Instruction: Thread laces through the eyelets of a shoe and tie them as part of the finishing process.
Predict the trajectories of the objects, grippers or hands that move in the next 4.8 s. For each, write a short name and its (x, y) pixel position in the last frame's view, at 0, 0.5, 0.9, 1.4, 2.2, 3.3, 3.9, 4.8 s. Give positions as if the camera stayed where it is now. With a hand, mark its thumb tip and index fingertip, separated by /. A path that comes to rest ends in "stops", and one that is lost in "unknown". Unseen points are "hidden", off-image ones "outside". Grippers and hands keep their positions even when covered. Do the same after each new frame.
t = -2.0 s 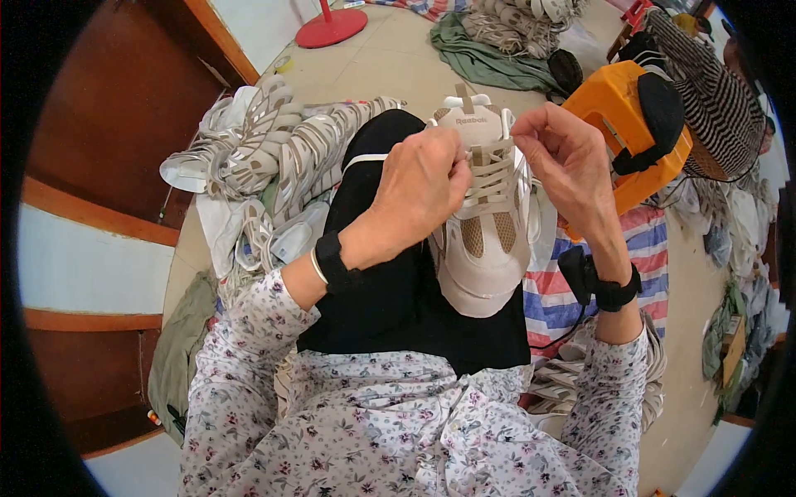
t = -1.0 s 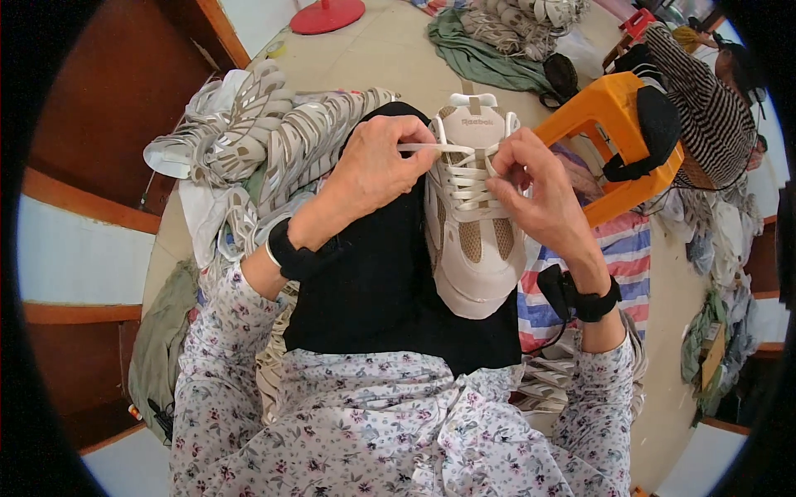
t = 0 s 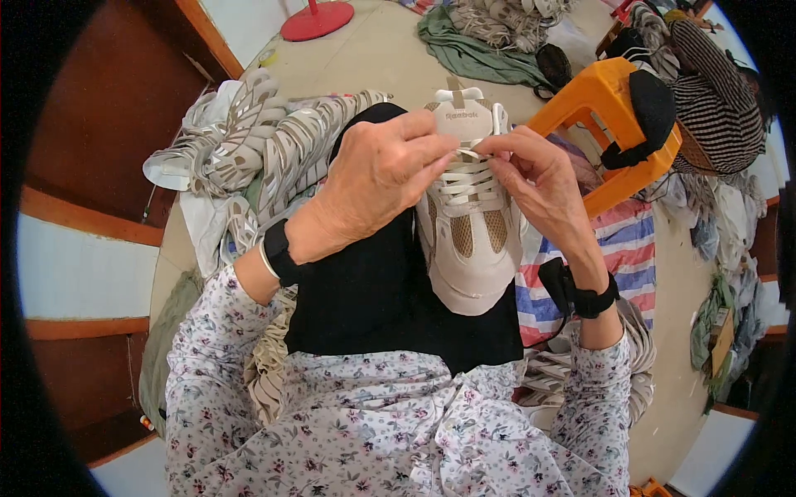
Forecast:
left hand: (443, 158)/(447, 145) (447, 159)/(464, 140) (406, 148)/(404, 149) (311, 105)/(311, 108) (416, 158)/(444, 145) (407, 156)/(433, 139) (448, 159)/(463, 157) (436, 152)/(440, 173)
right hand: (497, 164)/(488, 154) (488, 162)/(486, 165) (502, 157)/(501, 164) (488, 150)/(495, 156) (487, 154)/(482, 142) (489, 183)/(482, 164) (497, 130)/(500, 122) (495, 147)/(498, 143)

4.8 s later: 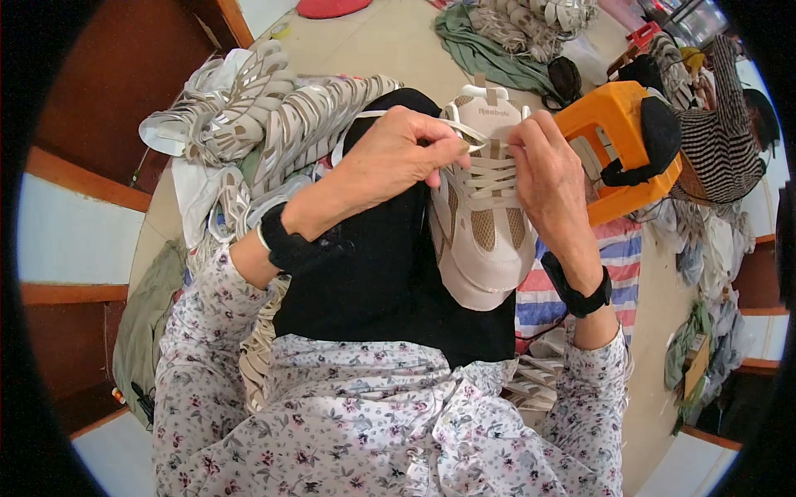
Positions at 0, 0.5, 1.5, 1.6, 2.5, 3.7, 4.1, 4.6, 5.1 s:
left hand: (463, 145)/(462, 166) (480, 134)/(469, 127) (440, 130)/(433, 142) (427, 133)/(421, 141) (399, 122)/(403, 130) (461, 204)/(477, 191) (446, 183)/(452, 169) (476, 144)/(505, 126) (439, 150)/(439, 138)
right hand: (518, 149)/(521, 145) (590, 159)/(596, 156) (600, 161)/(598, 160) (603, 150)/(601, 149) (512, 159)/(516, 154) (479, 253)/(473, 231) (536, 186)/(530, 180) (517, 146)/(497, 146) (539, 168)/(532, 180)

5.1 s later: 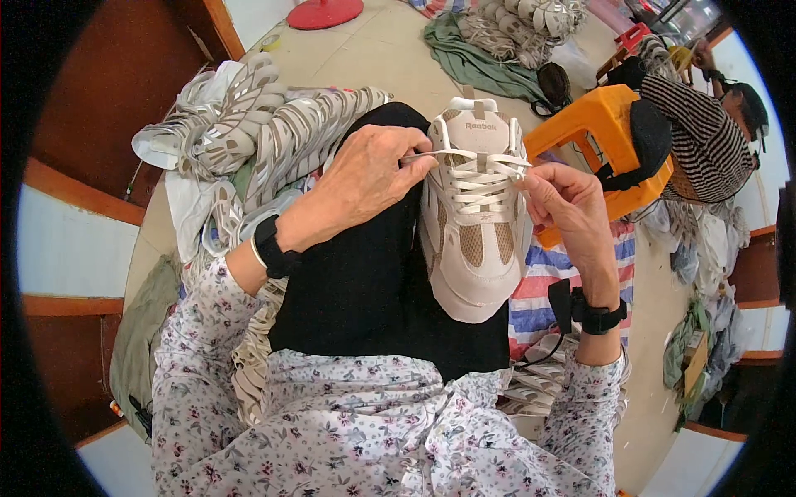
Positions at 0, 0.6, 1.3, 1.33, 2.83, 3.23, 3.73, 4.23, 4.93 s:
white and beige sneaker: (475, 215) (475, 212) (477, 210) (477, 210) (475, 203) (472, 198) (471, 208) stops
left hand: (427, 162)/(426, 151) (334, 117)/(329, 119) (422, 137)/(419, 135) (426, 137)/(421, 136) (90, 172)/(99, 159) (152, 100)/(164, 86) (397, 120)/(393, 127) (402, 128)/(397, 137) (417, 142)/(419, 147)
right hand: (527, 177)/(520, 189) (501, 164)/(512, 175) (515, 162)/(522, 160) (515, 163)/(522, 161) (656, 233)/(654, 223) (644, 253)/(642, 246) (532, 165)/(527, 170) (527, 174)/(523, 178) (528, 165)/(525, 174)

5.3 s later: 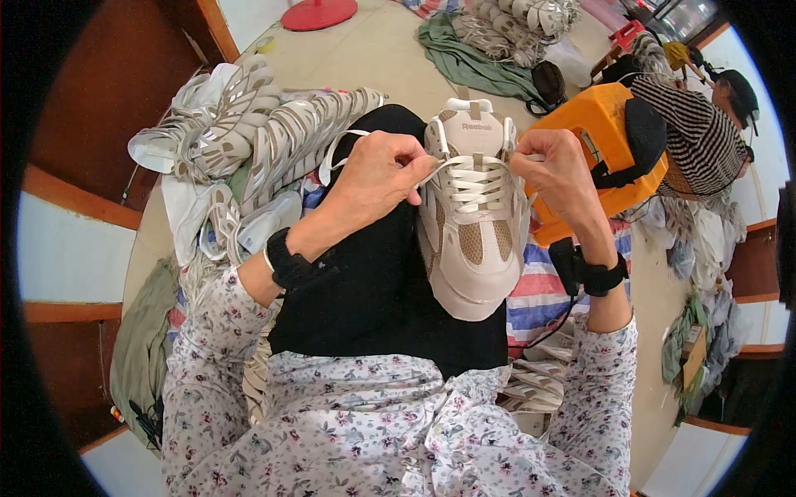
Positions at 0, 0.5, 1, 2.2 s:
left hand: (430, 161)/(422, 176) (439, 157)/(426, 166) (433, 159)/(425, 167) (442, 162)/(444, 154)
right hand: (517, 160)/(520, 162) (464, 149)/(466, 144) (460, 156)/(455, 150) (584, 114)/(578, 120)

